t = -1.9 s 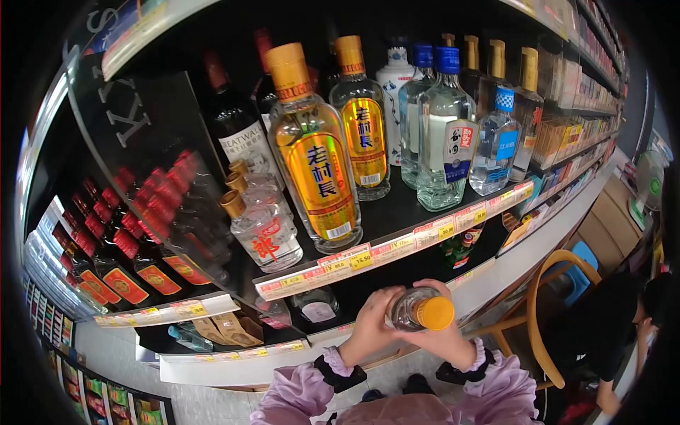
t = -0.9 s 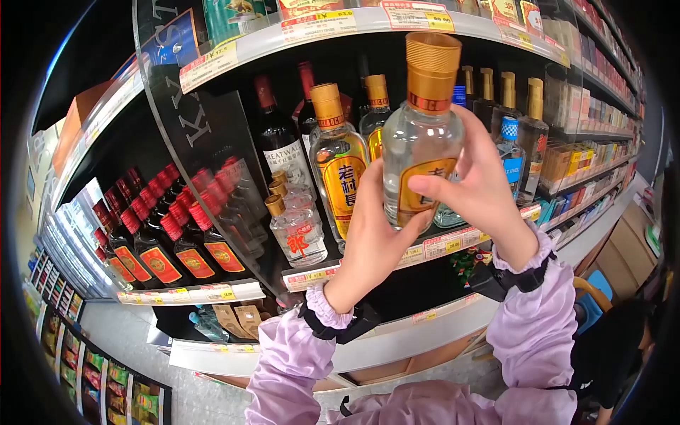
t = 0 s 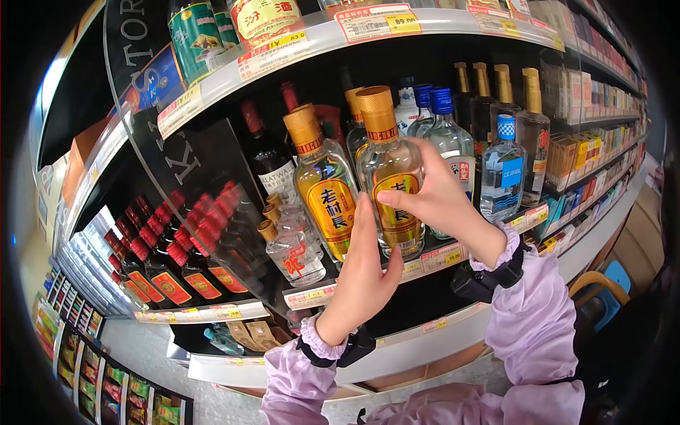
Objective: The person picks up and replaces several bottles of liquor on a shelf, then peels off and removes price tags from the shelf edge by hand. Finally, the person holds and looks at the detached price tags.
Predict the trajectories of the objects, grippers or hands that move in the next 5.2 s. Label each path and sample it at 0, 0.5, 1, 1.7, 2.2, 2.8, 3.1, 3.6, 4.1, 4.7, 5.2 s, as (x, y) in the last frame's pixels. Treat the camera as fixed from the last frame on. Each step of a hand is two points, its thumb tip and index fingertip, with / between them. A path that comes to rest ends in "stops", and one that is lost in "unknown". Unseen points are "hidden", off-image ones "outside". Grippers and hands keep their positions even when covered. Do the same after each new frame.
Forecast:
square clear liquor bottle with dark blue cap: (449, 159) (449, 159) (449, 159) (449, 159) (457, 169) (458, 169) (459, 166) (463, 169) (490, 168) (480, 292) (437, 318)
left hand: (397, 251)/(366, 197) (403, 257)/(380, 200) (404, 255)/(381, 200) (402, 263)/(391, 212) (452, 245)/(437, 195) (464, 225)/(427, 183) (464, 208)/(424, 177) (467, 214)/(421, 182) (481, 221)/(443, 172) (471, 324)/(455, 277) (439, 349)/(420, 313)
right hand: (380, 196)/(399, 142) (376, 185)/(397, 135) (368, 181)/(386, 137) (423, 176)/(443, 116) (449, 166)/(463, 120) (443, 169)/(454, 122) (444, 169)/(460, 124) (452, 188)/(462, 135) (479, 203)/(500, 127) (472, 328)/(490, 261) (431, 337)/(442, 296)

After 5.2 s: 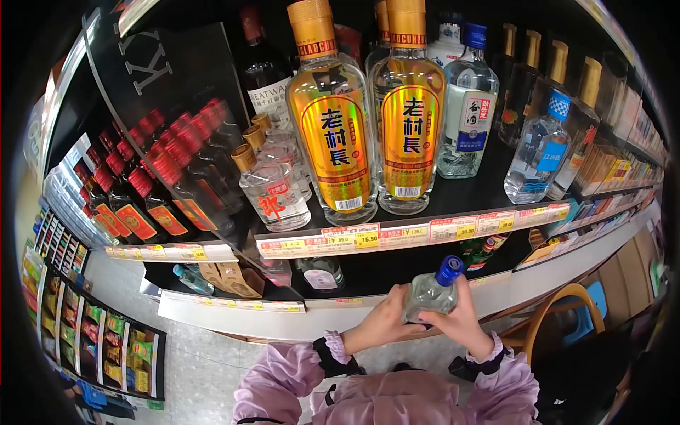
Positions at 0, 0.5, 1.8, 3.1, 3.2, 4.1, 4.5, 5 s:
square clear liquor bottle with dark blue cap: (430, 296) (410, 273) hidden hidden hidden hidden hidden (380, 258)
left hand: (423, 330)/(410, 284) (407, 307)/(396, 265) (375, 260)/(373, 251) (367, 258)/(366, 252) (365, 258)/(362, 248) (377, 252)/(364, 234) (376, 260)/(353, 238) (416, 284)/(426, 268)
right hand: (419, 317)/(441, 272) (403, 283)/(419, 244) (381, 254)/(381, 244) (387, 261)/(388, 250) (383, 263)/(384, 252) (373, 249)/(376, 236) (398, 255)/(405, 227) (477, 279)/(474, 261)

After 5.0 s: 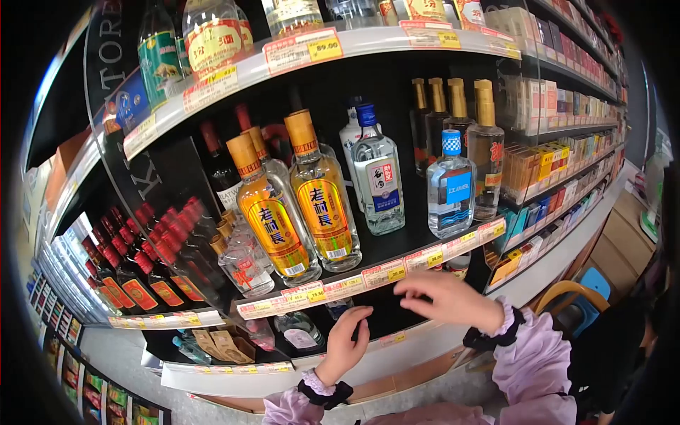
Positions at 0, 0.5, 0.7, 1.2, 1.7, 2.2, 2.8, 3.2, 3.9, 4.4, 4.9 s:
square clear liquor bottle with dark blue cap: (377, 177) (379, 181) (379, 179) (380, 182) (389, 197) (389, 201) (418, 241) (407, 310) (356, 318) (333, 313) (325, 313)
left hand: (365, 323)/(369, 309) (371, 250)/(368, 216) (373, 254)/(367, 222) (367, 257)/(365, 227) (398, 228)/(360, 188) (394, 227)/(365, 187) (424, 269)/(382, 217) (413, 330)/(383, 291) (367, 335)/(350, 310) (350, 331)/(327, 309) (347, 329)/(326, 310)
right hand: (406, 307)/(400, 293) (356, 154)/(382, 116) (353, 144)/(380, 118) (358, 140)/(376, 134) (374, 163)/(387, 151) (380, 191)/(391, 173) (421, 221)/(419, 186) (410, 320)/(417, 277) (365, 324)/(366, 308) (336, 314)/(338, 298) (328, 309)/(328, 296)

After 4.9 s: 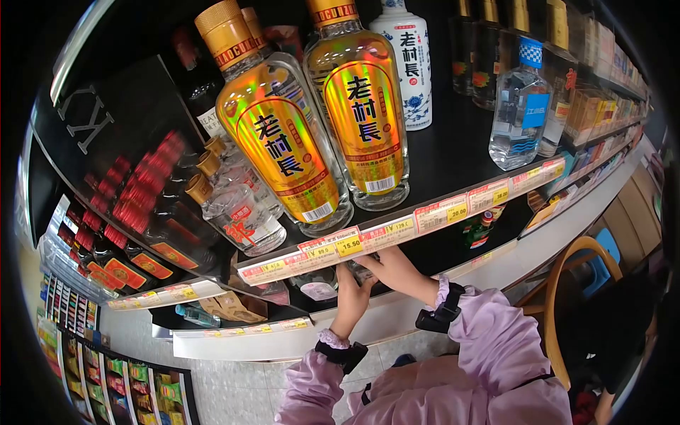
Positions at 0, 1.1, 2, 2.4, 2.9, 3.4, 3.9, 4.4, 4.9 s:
square clear liquor bottle with dark blue cap: (359, 270) hidden (375, 267) stops
flat clear bottle with blue label and checkered cap: (521, 113) (521, 113) (521, 113) (521, 113) (521, 113) (521, 111) (521, 108) (534, 144) (498, 253)
left hand: (375, 278)/(350, 255) (369, 275)/(350, 253) (373, 293)/(346, 271) (400, 284)/(397, 269) (521, 142)/(485, 92) (532, 125)/(506, 111) (528, 119)/(500, 104) (545, 170)/(494, 119) (498, 284)/(470, 244)
right hand: (357, 257)/(354, 239) (356, 259)/(352, 238) (417, 275)/(412, 240) (514, 240)/(509, 217) (570, 116)/(568, 80) (559, 116)/(556, 81) (555, 120)/(555, 76) (568, 155)/(569, 83) (520, 275)/(520, 219)

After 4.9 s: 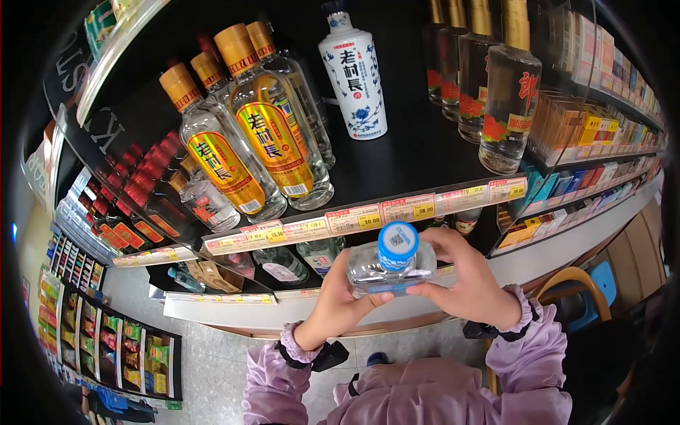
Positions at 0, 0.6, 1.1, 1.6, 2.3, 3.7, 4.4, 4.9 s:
flat clear bottle with blue label and checkered cap: (391, 266) (384, 259) (377, 248) (377, 250) stops
small green bottle with red cap: (439, 241) (439, 241) (439, 241) (439, 241) (439, 241) (439, 241) (443, 244) (443, 259)
left hand: (393, 296)/(373, 252) (386, 277)/(375, 255) (381, 261)/(371, 239) (378, 261)/(368, 241) (378, 264)/(371, 249) (424, 268)/(420, 246) (436, 254)/(430, 235) (438, 268)/(433, 253)
right hand: (410, 293)/(418, 237) (397, 273)/(398, 241) (389, 256)/(391, 227) (388, 255)/(390, 228) (387, 256)/(393, 231) (446, 252)/(453, 227) (443, 253)/(447, 233) (447, 267)/(451, 248)

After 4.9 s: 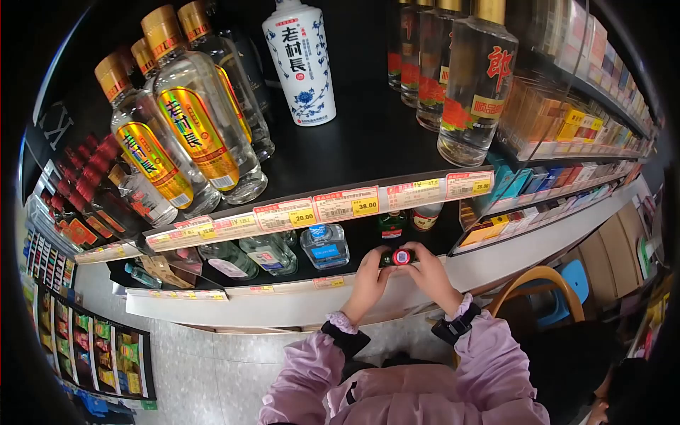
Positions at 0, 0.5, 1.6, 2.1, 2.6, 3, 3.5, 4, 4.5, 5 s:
small green bottle with red cap: (397, 258) (399, 281) (373, 108) (385, 102) (388, 96) (388, 94) (383, 98) stops
left hand: (392, 267)/(386, 251) (391, 297)/(384, 266) (372, 127)/(348, 105) (380, 118)/(359, 101) (381, 116)/(360, 94) (373, 121)/(345, 73) (354, 258)/(359, 247) (384, 239)/(372, 208) (388, 233)/(382, 205) (390, 241)/(388, 221)
right hand: (402, 266)/(406, 246) (404, 297)/(412, 264) (385, 119)/(386, 78) (393, 114)/(396, 75) (396, 112)/(400, 70) (393, 116)/(409, 64) (401, 257)/(394, 229) (401, 231)/(406, 205) (394, 227)/(397, 206) (397, 239)/(398, 215)

